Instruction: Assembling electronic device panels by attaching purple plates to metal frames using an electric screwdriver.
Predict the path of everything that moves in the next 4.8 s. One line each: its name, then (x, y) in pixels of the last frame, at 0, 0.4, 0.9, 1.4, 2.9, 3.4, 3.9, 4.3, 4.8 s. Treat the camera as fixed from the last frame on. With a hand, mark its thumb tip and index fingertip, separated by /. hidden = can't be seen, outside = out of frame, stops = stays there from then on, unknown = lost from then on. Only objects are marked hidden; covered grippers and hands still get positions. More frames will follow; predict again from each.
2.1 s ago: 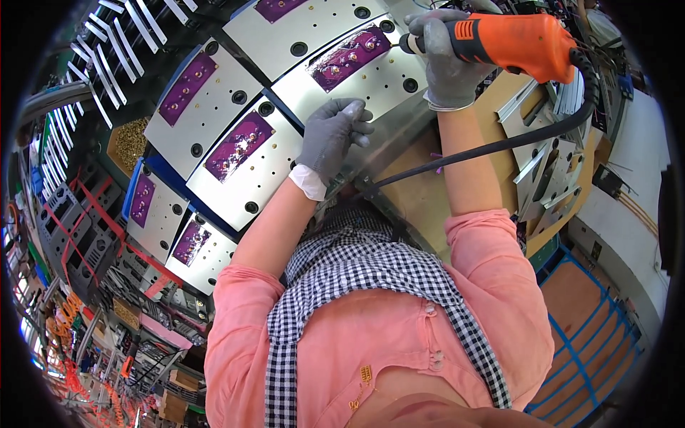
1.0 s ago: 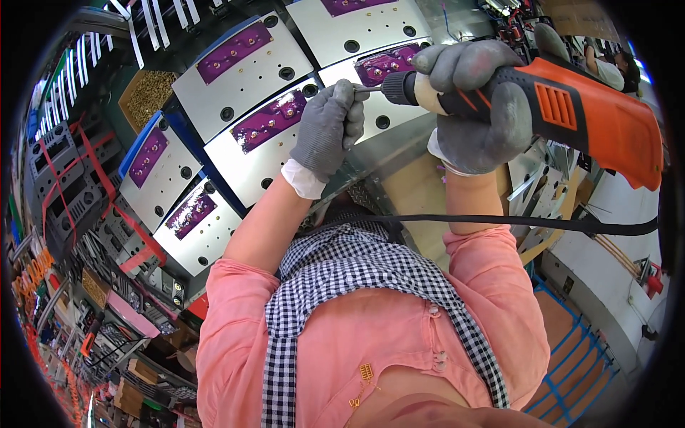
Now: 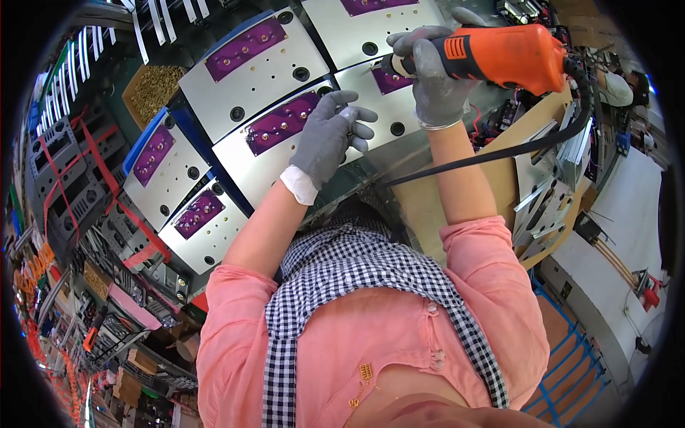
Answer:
orange electric screwdriver: (487, 56) (484, 54) (597, 93) (599, 64) outside outside outside hidden outside
left hand: (352, 106)/(364, 101) (346, 90)/(357, 99) (324, 54)/(345, 68) (340, 39)/(359, 52) (367, 67)/(380, 58) (368, 57)/(372, 59) (334, 26)/(354, 49) (326, 23)/(352, 45) (162, 70)/(175, 60)
right hand: (415, 40)/(432, 28) (408, 36)/(431, 21) (534, 79)/(487, 47) (533, 49)/(516, 26) outside outside outside outside outside

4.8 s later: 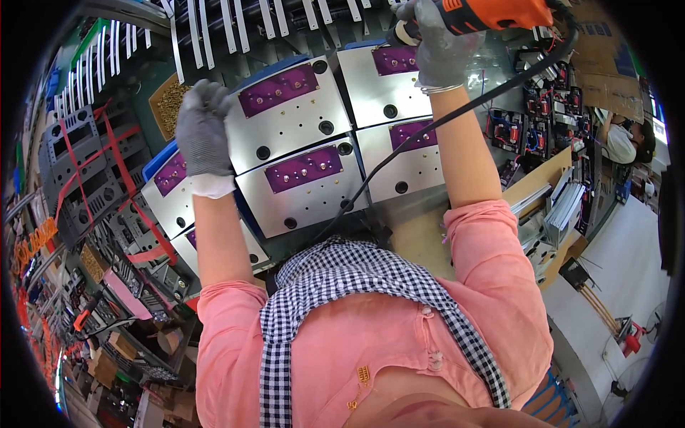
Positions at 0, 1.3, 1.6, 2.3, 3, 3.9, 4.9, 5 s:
orange electric screwdriver: (476, 13) (348, 48) stops
metal panel with purple plate: (174, 190) (174, 190) (197, 167) (192, 282) (162, 288) (269, 249) (420, 251) (423, 261)
metal panel with purple plate: (190, 246) (200, 272) (149, 327) hidden hidden hidden hidden hidden
metal panel with purple plate: (407, 156) (407, 156) (407, 156) (407, 156) (407, 156) (407, 156) (429, 143) (446, 142)
left hand: (193, 93)/(204, 82) (208, 253)/(204, 242) (144, 309)/(132, 297) (175, 296)/(176, 282) (153, 317)/(142, 303) (244, 324)/(239, 277) (383, 151)/(401, 128) (396, 139)/(408, 118)
right hand: outside (431, 209)/(433, 166) (225, 214)/(221, 197) (174, 287)/(168, 265) (188, 222)/(194, 194) (292, 332)/(292, 281) (413, 272)/(438, 268) (408, 269)/(425, 258)

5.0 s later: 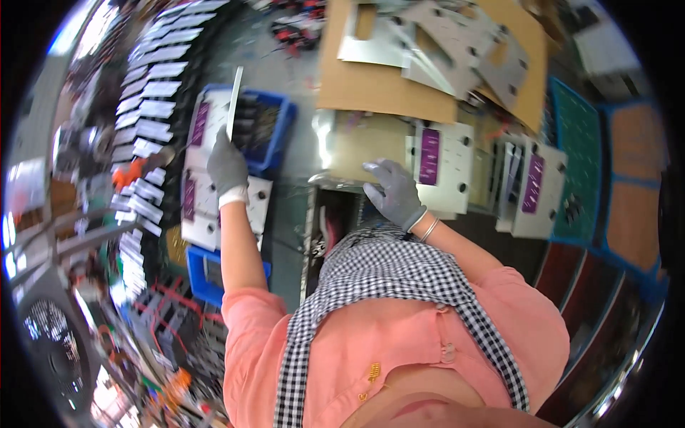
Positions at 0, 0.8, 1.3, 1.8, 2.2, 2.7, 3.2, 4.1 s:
metal panel with purple plate: (197, 203) (197, 203) (197, 203) (197, 203) (197, 203) (197, 203) (188, 203) (450, 162)
metal panel with purple plate: (253, 209) (253, 209) (253, 209) (253, 209) (253, 209) (246, 213) (266, 219) (542, 254)
metal panel with purple plate: (211, 126) (246, 107) (537, 189) (478, 171) (447, 164) (419, 221) (419, 221) hidden
metal panel with purple plate: (233, 112) (225, 231) (427, 191) (417, 174) (416, 189) (416, 189) (416, 189) hidden
left hand: (234, 145)/(225, 131) (233, 266)/(220, 253) (397, 201)/(397, 183) (405, 171)/(396, 160) (275, 229)/(265, 217) (215, 219)/(204, 210) (201, 210)/(196, 203) (421, 163)/(418, 138)
right hand: (368, 186)/(365, 162) (275, 83)/(281, 51) (554, 190)/(577, 176) (495, 146)/(504, 126) (467, 140)/(484, 123) (259, 203)/(267, 197) (299, 194)/(305, 176) (568, 240)/(564, 219)

